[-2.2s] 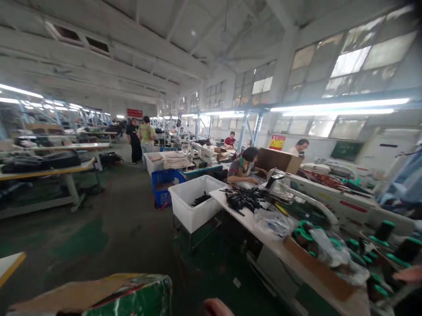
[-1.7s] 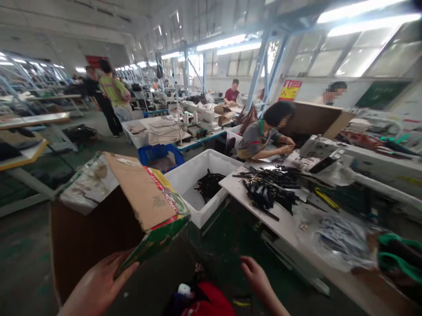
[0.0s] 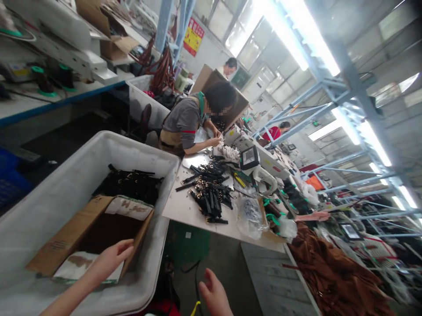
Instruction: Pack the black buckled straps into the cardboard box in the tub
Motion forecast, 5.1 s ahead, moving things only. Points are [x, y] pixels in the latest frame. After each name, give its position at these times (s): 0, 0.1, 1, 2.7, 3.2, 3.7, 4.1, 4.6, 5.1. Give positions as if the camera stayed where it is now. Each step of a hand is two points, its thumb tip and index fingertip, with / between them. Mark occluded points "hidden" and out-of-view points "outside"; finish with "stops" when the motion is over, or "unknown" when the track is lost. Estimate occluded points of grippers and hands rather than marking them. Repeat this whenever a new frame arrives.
bunch of black buckled straps: [211, 200] [211, 200] [212, 199] [177, 210] [114, 232] stops
bunch of black buckled straps: [211, 172] [211, 172] [211, 172] [211, 172] [211, 172] [211, 172] [211, 172] [208, 177] [204, 184]
left hand: [134, 247]/[136, 242] [150, 243]/[150, 238] unknown
right hand: [202, 283]/[205, 270] [207, 272]/[210, 259] [234, 196]/[234, 185] [205, 219]/[197, 210] [135, 250]/[142, 228] [222, 216]/[221, 210] [236, 194]/[232, 195] [226, 157]/[225, 155] [222, 172]/[223, 168]

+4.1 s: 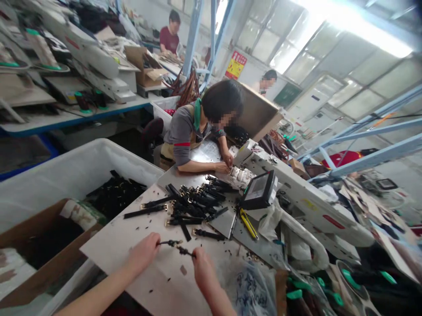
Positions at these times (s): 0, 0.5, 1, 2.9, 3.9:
bunch of black buckled straps: [196, 205] [196, 203] [184, 213] [46, 244] [46, 244]
small handful of black straps: hidden hidden hidden [84, 229] [165, 225]
black buckled strap: hidden hidden hidden [64, 278] [172, 267]
left hand: [158, 242]/[159, 244] [147, 213]/[147, 207] [180, 215]/[177, 216] outside [170, 212]/[164, 197]
right hand: [197, 255]/[192, 253] [215, 181]/[217, 178] [192, 204]/[202, 197] outside [172, 285]/[166, 276]

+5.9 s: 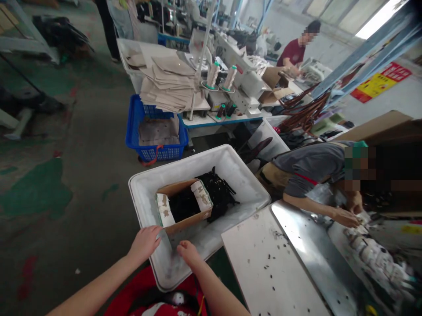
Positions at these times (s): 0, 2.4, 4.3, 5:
bunch of black buckled straps: [218, 191] [218, 191] [220, 182] [186, 209]
left hand: [158, 238]/[162, 230] [194, 191]/[201, 192] [228, 181]/[228, 181] [195, 204]/[198, 202]
right hand: [175, 244]/[177, 246] [170, 200]/[169, 197] [228, 184]/[226, 184] [197, 207]/[194, 213]

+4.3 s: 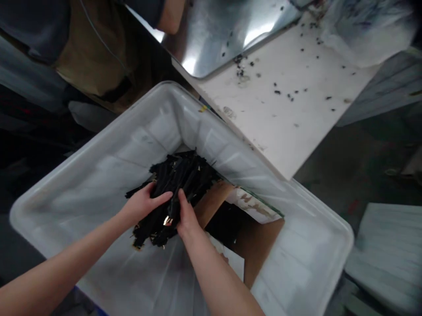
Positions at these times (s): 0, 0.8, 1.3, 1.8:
bunch of black buckled straps: [170, 197] [237, 233] [235, 225] [235, 225]
bunch of black buckled straps: hidden [173, 221] [163, 199] [168, 198]
left hand: [172, 193]/[165, 186] [246, 244]/[232, 230] [162, 185]/[155, 177] [180, 181]/[173, 175]
right hand: [183, 194]/[176, 191] [254, 240]/[253, 232] [181, 195]/[183, 195] unknown

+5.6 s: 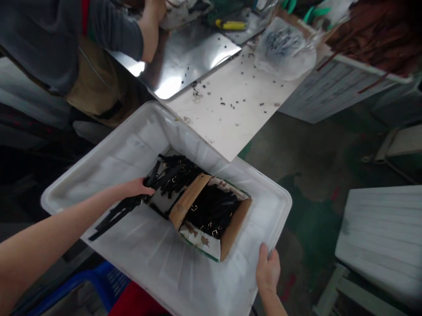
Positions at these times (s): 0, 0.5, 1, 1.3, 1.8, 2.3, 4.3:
handful of black buckled straps: [125, 208] [212, 211] [207, 192] [207, 192] [207, 192] [207, 192] hidden
bunch of black buckled straps: [177, 174] [177, 174] [178, 172] [176, 173] [181, 178] [170, 185] [214, 207]
left hand: [154, 192]/[153, 189] [204, 199]/[199, 189] [165, 164]/[164, 159] [168, 159]/[167, 154] [173, 167]/[167, 161] [167, 167]/[167, 171] [168, 200]/[166, 199]
right hand: [263, 244]/[263, 249] [265, 247]/[264, 254] [200, 194]/[214, 186] [175, 163]/[184, 164] [178, 172]/[190, 173] [166, 168]/[164, 171] unknown

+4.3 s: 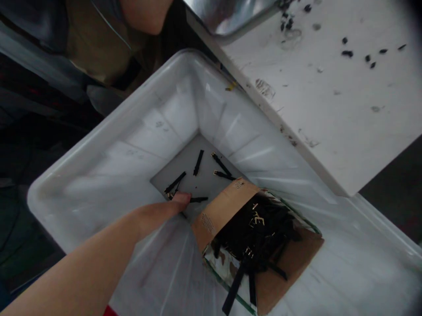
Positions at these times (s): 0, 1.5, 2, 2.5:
small handful of black straps: [177, 190] [205, 167] [222, 168] hidden
left hand: [191, 202]/[188, 199] [205, 166]/[205, 168] [230, 174]/[229, 174] unknown

